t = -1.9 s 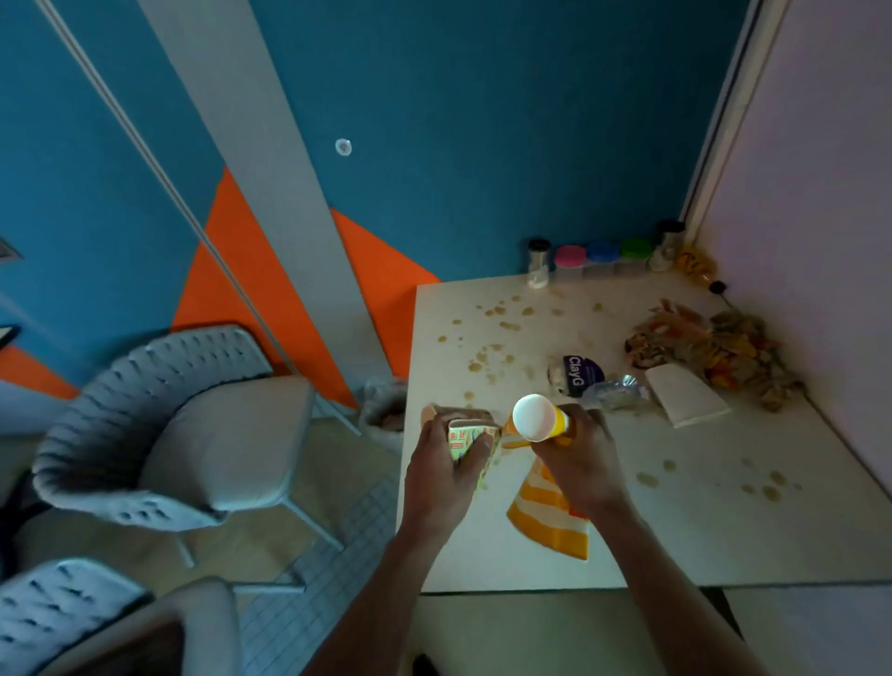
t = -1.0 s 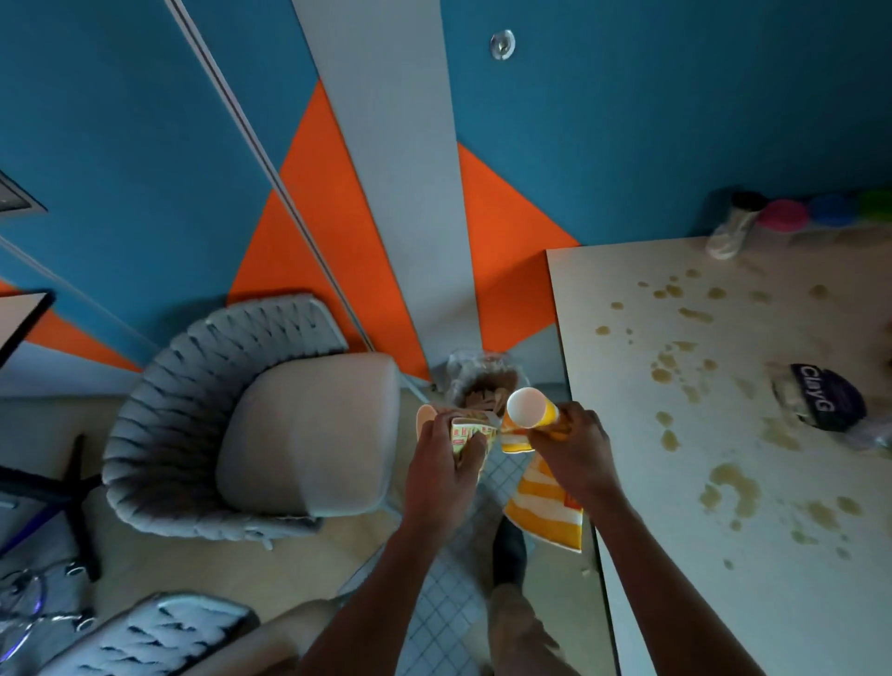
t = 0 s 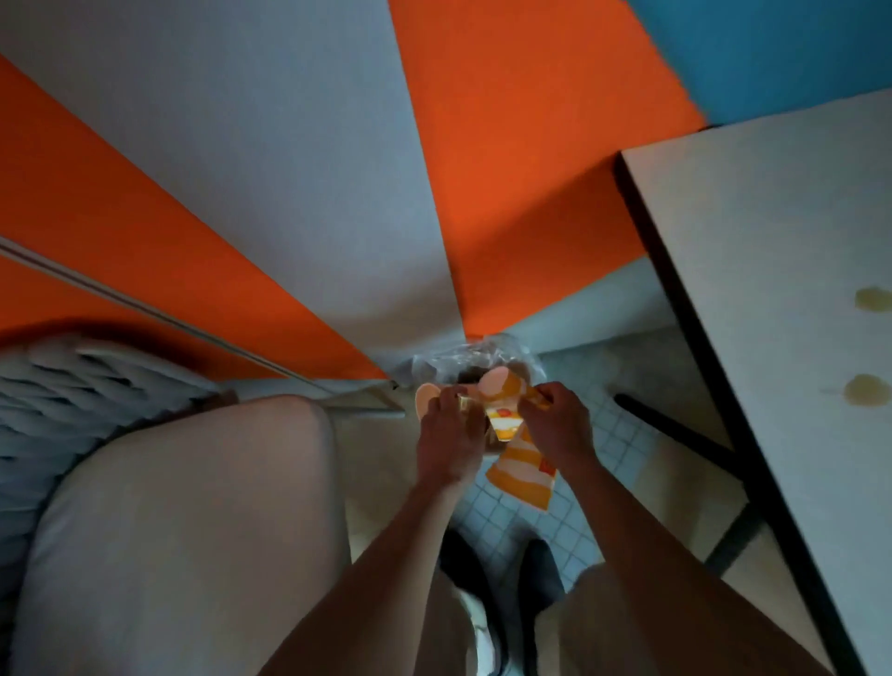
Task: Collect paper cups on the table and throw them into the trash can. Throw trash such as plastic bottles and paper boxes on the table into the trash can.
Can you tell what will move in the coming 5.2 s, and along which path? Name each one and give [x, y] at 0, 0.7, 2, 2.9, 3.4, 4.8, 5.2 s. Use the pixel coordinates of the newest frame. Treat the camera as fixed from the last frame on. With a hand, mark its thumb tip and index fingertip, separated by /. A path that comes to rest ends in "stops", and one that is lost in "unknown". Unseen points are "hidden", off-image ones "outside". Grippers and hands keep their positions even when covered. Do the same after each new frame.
patterned paper cups: [443, 401] [455, 399] hidden [471, 416] stops
yellow and white striped paper cups: [514, 432] [486, 376] hidden [506, 414] stops
left hand: [479, 404]/[466, 395] [482, 383]/[469, 371] unknown
right hand: [522, 401]/[528, 395] [487, 377]/[492, 372] unknown

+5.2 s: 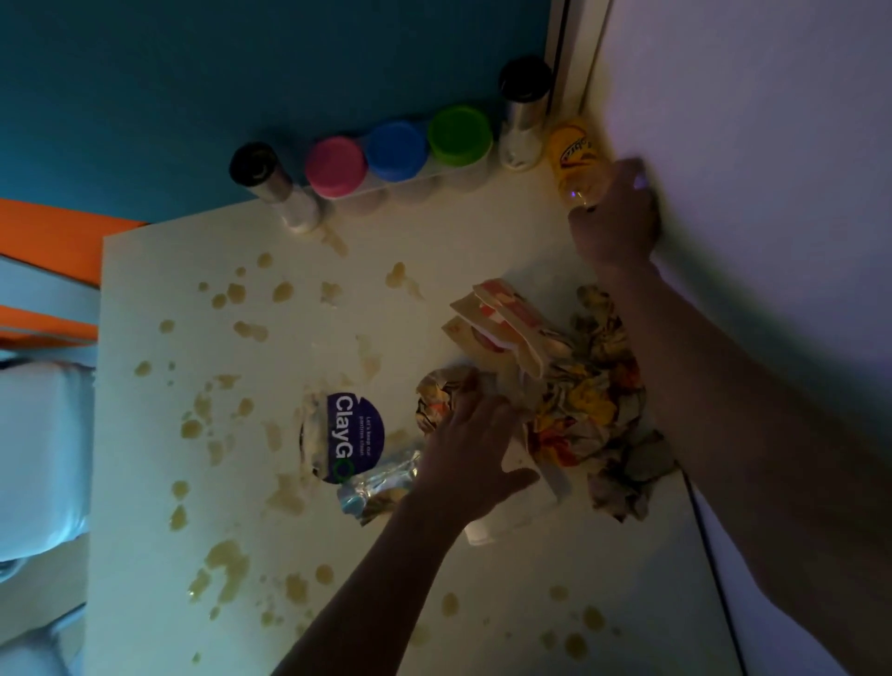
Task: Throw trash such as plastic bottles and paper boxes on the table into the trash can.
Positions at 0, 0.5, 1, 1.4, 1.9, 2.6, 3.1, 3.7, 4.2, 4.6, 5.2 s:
plastic bottle with yellow label: [577, 164] [578, 252] [548, 502] [478, 502] [466, 529] outside outside outside outside [116, 453] [241, 385]
flat white paper box: [513, 502] [510, 505] [436, 537] [414, 529] [364, 532] outside outside outside outside [89, 395] [193, 358]
silver foil wrapper: [379, 486] [379, 486] [405, 477] [403, 474] [345, 482] [82, 656] outside outside outside [70, 375] [185, 348]
small crumpled paper ball: [446, 396] [446, 396] [446, 396] [433, 394] [442, 414] [265, 659] outside outside outside [112, 384] [230, 342]
left hand: [536, 473]/[524, 404] [498, 520]/[525, 423] [438, 533]/[401, 436] [406, 530]/[376, 457] [358, 533]/[345, 497] outside outside outside outside [63, 395]/[64, 379] [192, 352]/[188, 338]
right hand: [589, 207]/[624, 168] [655, 270]/[675, 233] [481, 398]/[489, 341] [430, 440]/[421, 353] [421, 449]/[443, 394] outside/[251, 650] outside outside outside [89, 401]/[117, 370] [215, 351]/[241, 331]

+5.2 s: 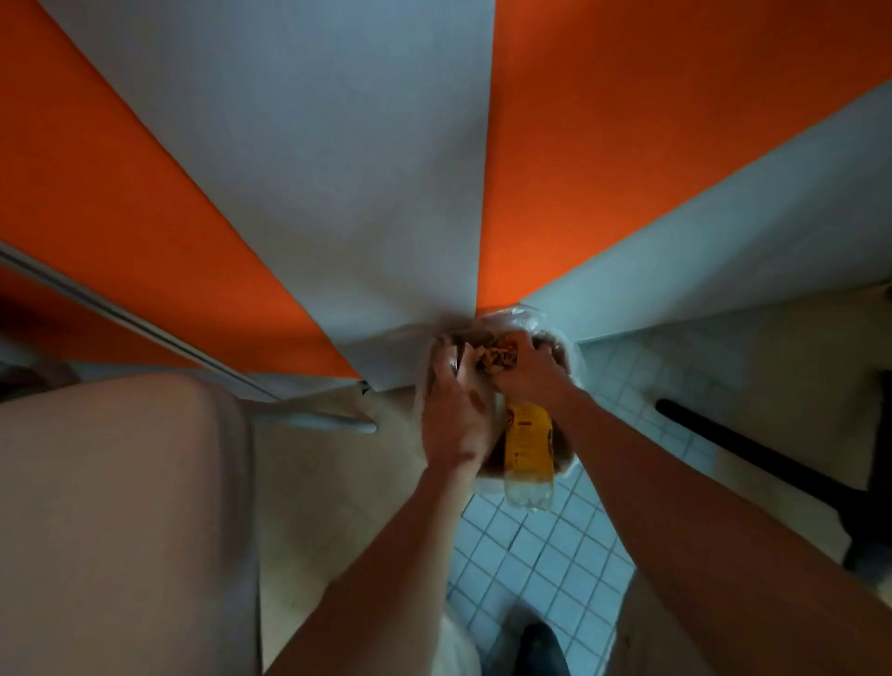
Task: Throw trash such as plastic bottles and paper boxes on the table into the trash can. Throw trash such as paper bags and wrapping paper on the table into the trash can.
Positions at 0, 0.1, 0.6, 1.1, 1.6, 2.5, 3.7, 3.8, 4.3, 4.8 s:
flat white paper box: [471, 379] [475, 381] [478, 375] [478, 400] stops
small crumpled paper ball: [498, 355] [498, 360] [505, 364] [546, 341] hidden hidden hidden hidden hidden hidden
left hand: [481, 363]/[461, 334] [479, 360]/[470, 345] [490, 370]/[472, 356] [501, 417]/[470, 346] unknown
right hand: [482, 371]/[516, 336] [488, 373]/[519, 333] [490, 373]/[510, 355] [573, 351]/[575, 329] unknown

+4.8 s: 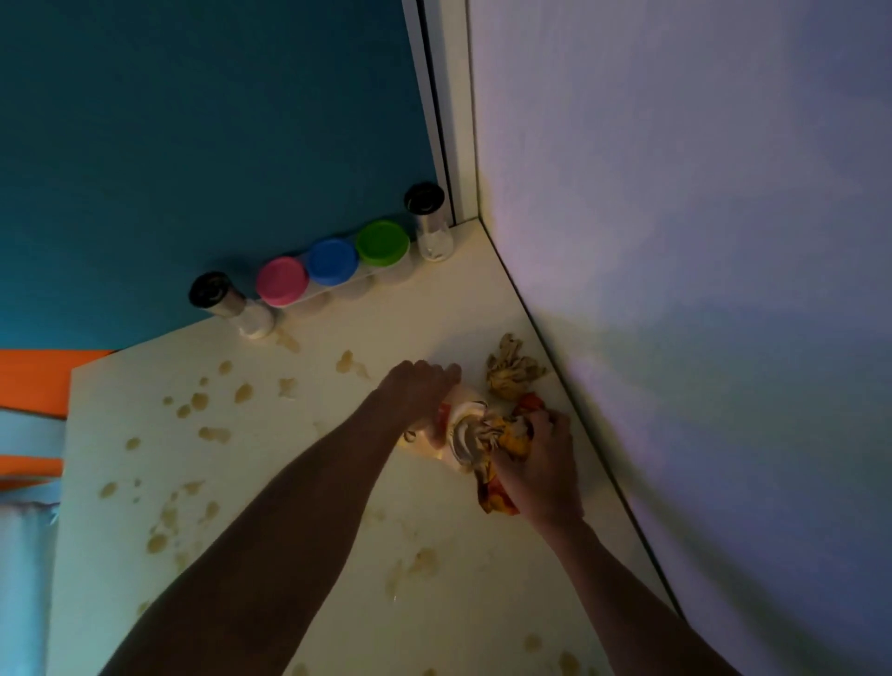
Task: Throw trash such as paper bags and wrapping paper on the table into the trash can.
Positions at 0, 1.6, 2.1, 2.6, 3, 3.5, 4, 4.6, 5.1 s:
brown paper bag with red logo: [449, 426] [453, 525] [404, 657] outside outside outside outside [73, 566] [205, 480]
crumpled brown and yellow wrapping paper: [510, 429] hidden hidden outside outside outside outside [4, 613] [148, 503]
left hand: [435, 449]/[448, 381] [465, 574]/[434, 505] unknown

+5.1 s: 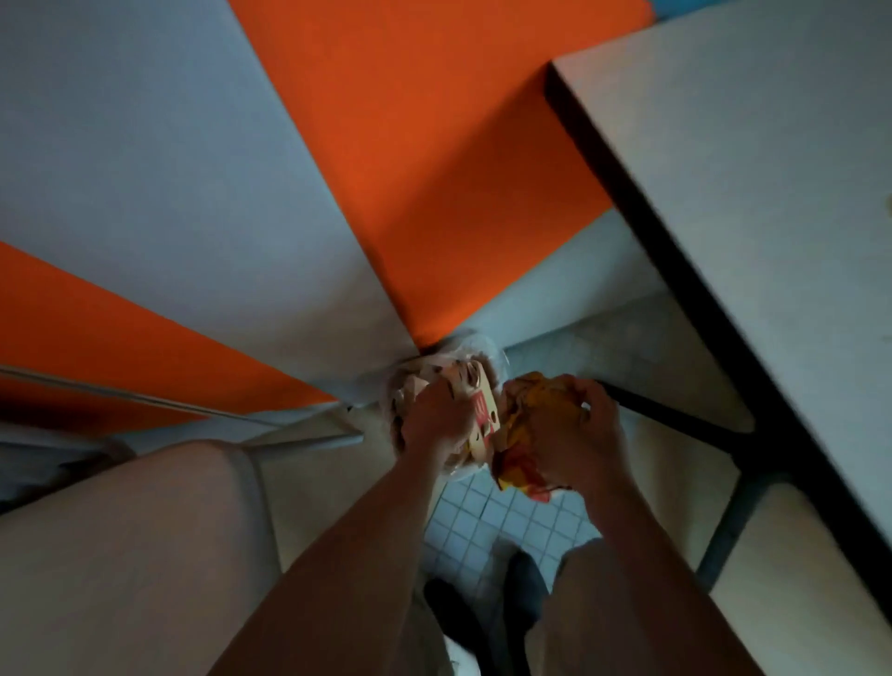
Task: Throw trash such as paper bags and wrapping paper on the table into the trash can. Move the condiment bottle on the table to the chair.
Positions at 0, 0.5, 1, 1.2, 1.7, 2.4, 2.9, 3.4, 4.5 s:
crumpled brown and yellow wrapping paper: [534, 432] [491, 380] [447, 406] [447, 402] [455, 405] stops
left hand: [473, 388]/[454, 388] [478, 390]/[469, 379] [430, 416]/[418, 382] [436, 414]/[421, 391] [420, 420]/[403, 372] [541, 344]/[541, 173] unknown
right hand: [536, 413]/[548, 384] [486, 366]/[497, 334] [446, 406]/[440, 366] [452, 406]/[443, 372] [463, 398]/[457, 337] outside unknown

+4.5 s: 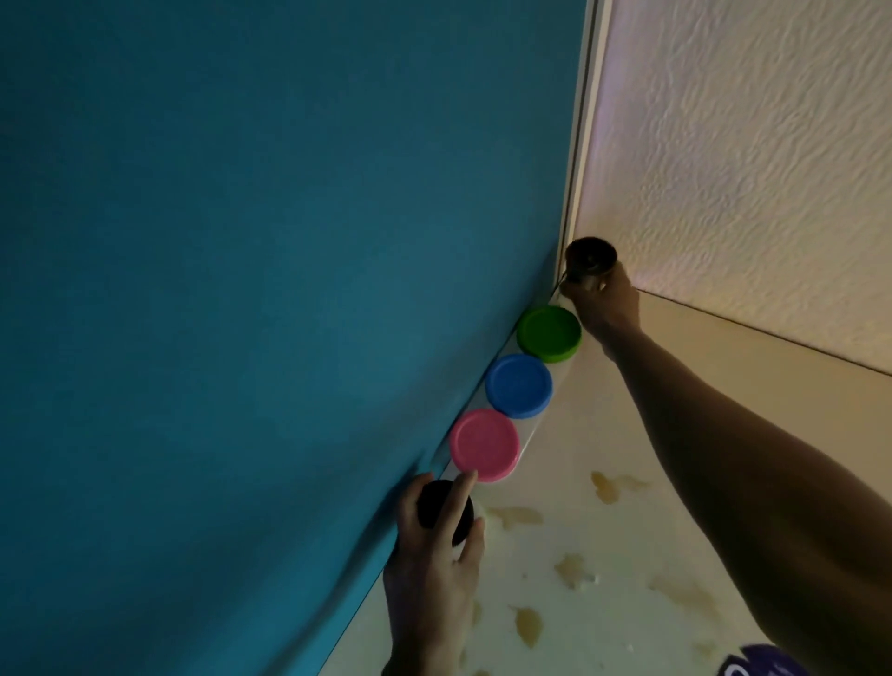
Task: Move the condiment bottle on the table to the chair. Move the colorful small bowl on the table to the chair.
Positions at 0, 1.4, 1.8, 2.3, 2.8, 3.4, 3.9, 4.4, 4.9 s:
condiment shaker with black cap: [446, 512] hidden outside outside outside outside outside hidden hidden
condiment shaker with black cap: [590, 268] outside outside outside outside outside outside hidden hidden

